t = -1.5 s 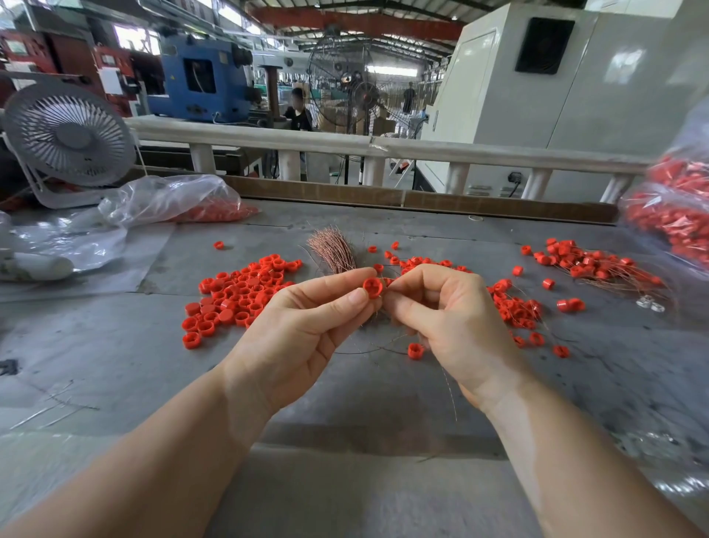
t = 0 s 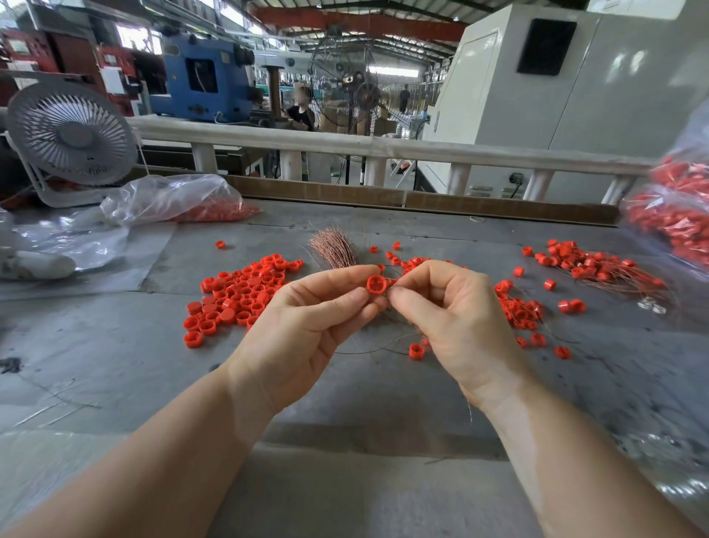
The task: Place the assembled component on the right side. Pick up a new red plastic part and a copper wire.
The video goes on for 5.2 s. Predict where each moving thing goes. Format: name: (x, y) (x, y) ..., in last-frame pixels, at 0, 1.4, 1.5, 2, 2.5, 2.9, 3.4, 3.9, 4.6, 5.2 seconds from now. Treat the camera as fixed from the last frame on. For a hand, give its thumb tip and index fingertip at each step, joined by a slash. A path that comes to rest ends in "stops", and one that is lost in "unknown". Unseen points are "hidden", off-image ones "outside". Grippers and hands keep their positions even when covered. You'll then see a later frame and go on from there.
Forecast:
thin copper wire: (461, 390) (390, 286) (390, 286) (388, 284) (457, 399) (458, 398) (459, 397) (452, 399) (387, 285) (386, 298)
right hand: (386, 288)/(391, 304) (387, 291)/(387, 304) (384, 290)/(387, 301) (379, 287)/(382, 296) (385, 293)/(387, 304) (383, 287)/(389, 301) (383, 288)/(389, 302) (380, 289)/(387, 301) (383, 287)/(382, 298) (377, 300)/(380, 313)

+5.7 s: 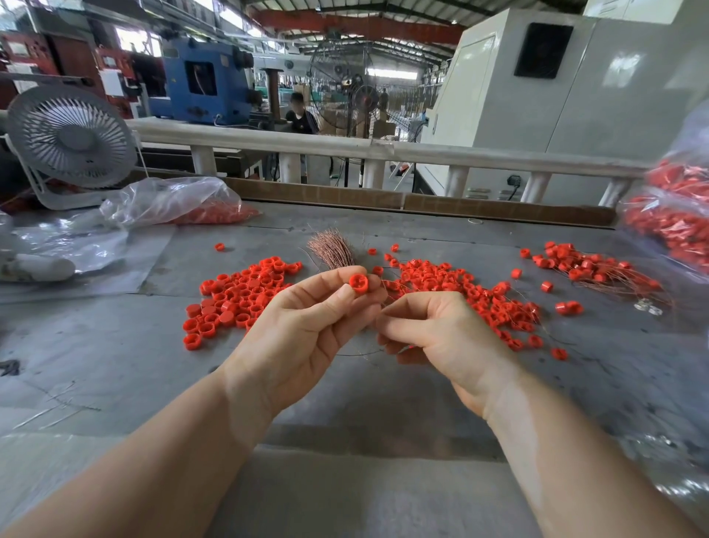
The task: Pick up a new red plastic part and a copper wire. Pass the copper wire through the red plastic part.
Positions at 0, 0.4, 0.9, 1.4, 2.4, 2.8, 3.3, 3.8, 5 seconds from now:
red plastic cap: (359, 284) (357, 290) (363, 295) (365, 297) stops
thin copper wire: (378, 311) (386, 305) (390, 310) (392, 311) (394, 310) (394, 311) (396, 311) (398, 311) (388, 318)
left hand: (355, 290)/(374, 275) (354, 296)/(365, 282) (358, 302)/(371, 289) (359, 302)/(372, 289) (363, 303)/(377, 289) stops
right hand: (369, 319)/(371, 327) (460, 292)/(446, 303) (470, 324)/(455, 319) (478, 323)/(461, 320) (487, 319)/(469, 314) (466, 314)/(462, 318) (470, 316)/(463, 319) (474, 319)/(461, 314) (390, 291)/(389, 280)

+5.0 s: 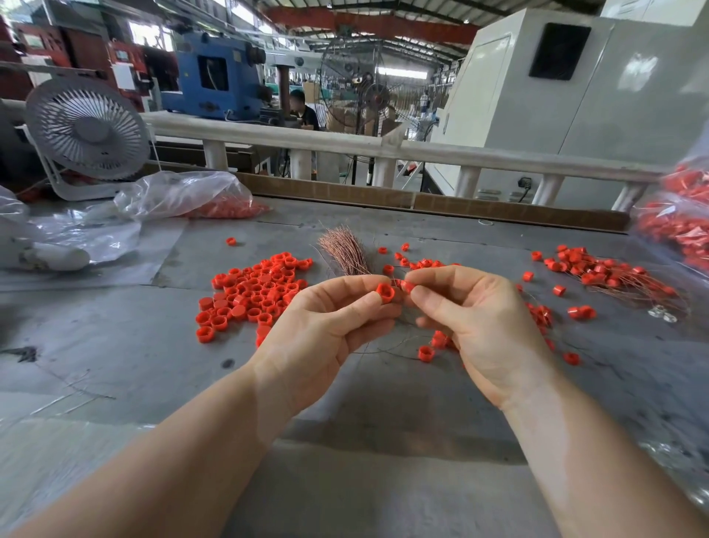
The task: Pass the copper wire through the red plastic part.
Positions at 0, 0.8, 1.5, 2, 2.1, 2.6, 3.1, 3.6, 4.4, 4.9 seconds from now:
red plastic cap: (384, 293) (383, 292) (386, 293) (385, 297) (385, 299) (386, 294) (385, 295) (386, 294) (398, 301) (399, 301)
thin copper wire: (403, 316) (361, 356) (321, 395) hidden hidden hidden hidden hidden hidden hidden
small red plastic insert: (407, 286) (392, 288) (391, 289) (391, 293) (391, 294) (390, 292) (389, 293) (388, 292) (399, 300) (400, 300)
left hand: (382, 299)/(396, 286) (382, 299)/(390, 282) (386, 299)/(395, 284) (386, 304)/(390, 288) (385, 306)/(390, 290) (387, 303)/(400, 288) (383, 303)/(390, 287) (378, 300)/(389, 288) (379, 292)/(407, 297) (379, 296)/(408, 296)
right hand: (406, 289)/(405, 278) (387, 294)/(390, 287) (387, 301)/(387, 293) (387, 302)/(385, 300) (386, 303)/(383, 304) (389, 302)/(389, 299) (389, 301)/(384, 299) (377, 313)/(384, 299) (398, 301)/(409, 309) (397, 301)/(409, 309)

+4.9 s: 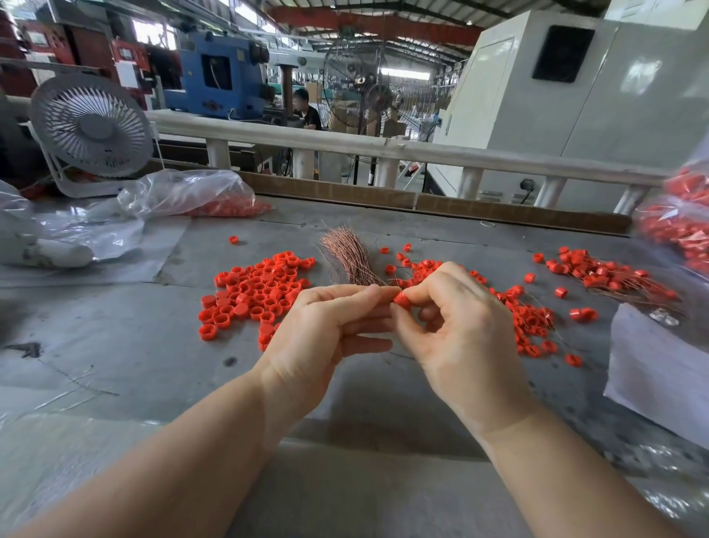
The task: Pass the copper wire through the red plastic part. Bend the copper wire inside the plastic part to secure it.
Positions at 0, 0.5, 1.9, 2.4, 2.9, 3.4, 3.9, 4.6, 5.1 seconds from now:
red plastic cap: (402, 301) (405, 302) (385, 289) (386, 288) (386, 294) (393, 287) (392, 286) (393, 288) (389, 282)
thin copper wire: hidden hidden (392, 267) (394, 267) (397, 269) (402, 267) (383, 244) (385, 256) (392, 264)
small red plastic insert: (403, 300) (406, 301) (387, 288) (387, 286) (387, 292) (395, 285) (393, 284) (394, 286) (392, 280)
left hand: (383, 295)/(412, 296) (401, 308)/(415, 294) (390, 300)/(395, 280) (394, 297)/(398, 281) (398, 301)/(401, 289) (397, 299)/(403, 276) (392, 299)/(395, 280) (394, 298)/(397, 284) (382, 289)/(402, 274)
right hand: (401, 301)/(412, 309) (403, 300)/(416, 311) (411, 288)/(406, 280) (380, 294)/(386, 282) (379, 299)/(387, 295) (393, 289)/(396, 289) (388, 288)/(386, 282) (389, 289)/(388, 291) (407, 276)/(389, 278)

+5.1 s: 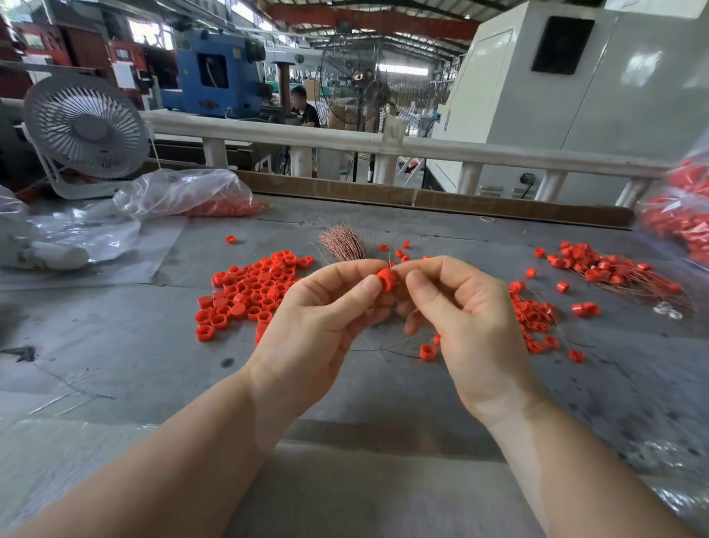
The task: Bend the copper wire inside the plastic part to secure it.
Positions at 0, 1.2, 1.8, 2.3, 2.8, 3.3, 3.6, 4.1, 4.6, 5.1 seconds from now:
red plastic cap: (387, 280) (393, 290) (396, 296) (402, 291) (391, 282) (388, 288) (382, 307) (385, 314) (388, 318) (372, 307)
small red plastic insert: (389, 277) hidden hidden (403, 287) (397, 273) (396, 282) (405, 295) (414, 321) (416, 333) (415, 336)
left hand: (380, 287)/(399, 272) (401, 305)/(402, 298) (404, 314)/(402, 304) (411, 308)/(416, 286) (392, 295)/(409, 281) (388, 295)/(410, 285) (383, 306)/(393, 299) (382, 312)/(393, 303) (385, 314)/(396, 305) (367, 305)/(378, 292)
right hand: (405, 273)/(386, 275) (394, 274)/(379, 307) (397, 275)/(399, 317) (407, 254)/(382, 308) (399, 276)/(400, 287) (392, 283)/(393, 281) (404, 286)/(400, 287) (424, 307)/(409, 303) (432, 315)/(410, 303) (448, 301)/(427, 294)

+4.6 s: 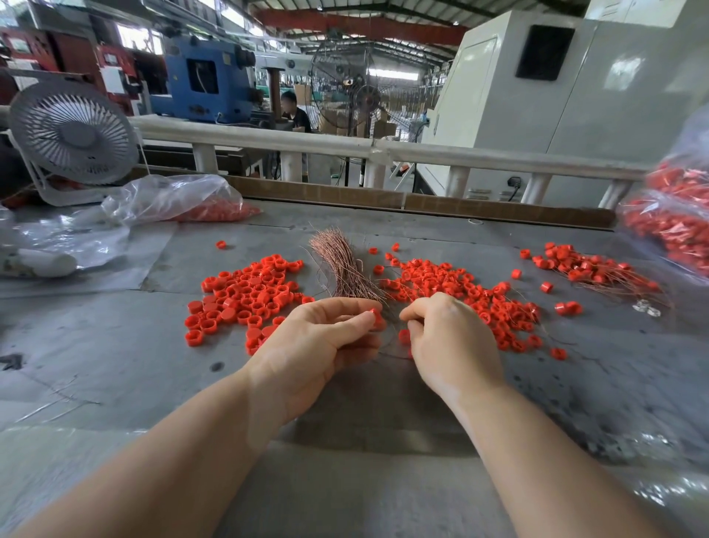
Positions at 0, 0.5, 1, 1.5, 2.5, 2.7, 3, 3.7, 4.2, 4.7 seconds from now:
red plastic cap: (377, 321) (360, 310) (357, 310) (351, 308) (354, 311) (356, 311) (358, 313) (357, 311) (341, 301) (346, 307)
thin copper wire: (384, 355) (384, 355) (384, 355) (384, 355) (384, 355) (384, 355) (384, 355) (384, 355) (384, 355) (389, 297)
left hand: (374, 316)/(384, 307) (356, 308)/(367, 295) (354, 304)/(359, 296) (348, 296)/(353, 292) (352, 298)/(357, 295) (354, 298)/(359, 295) (356, 301)/(361, 297) (355, 298)/(360, 295) (337, 287)/(341, 284) (347, 289)/(354, 278)
right hand: (420, 317)/(399, 305) (436, 303)/(415, 296) (405, 314)/(394, 310) (411, 311)/(400, 309) (380, 319)/(379, 322) (371, 332)/(375, 331) (386, 328)/(378, 322) (380, 314)/(381, 317) (365, 338)/(357, 332) (401, 291)/(400, 299)

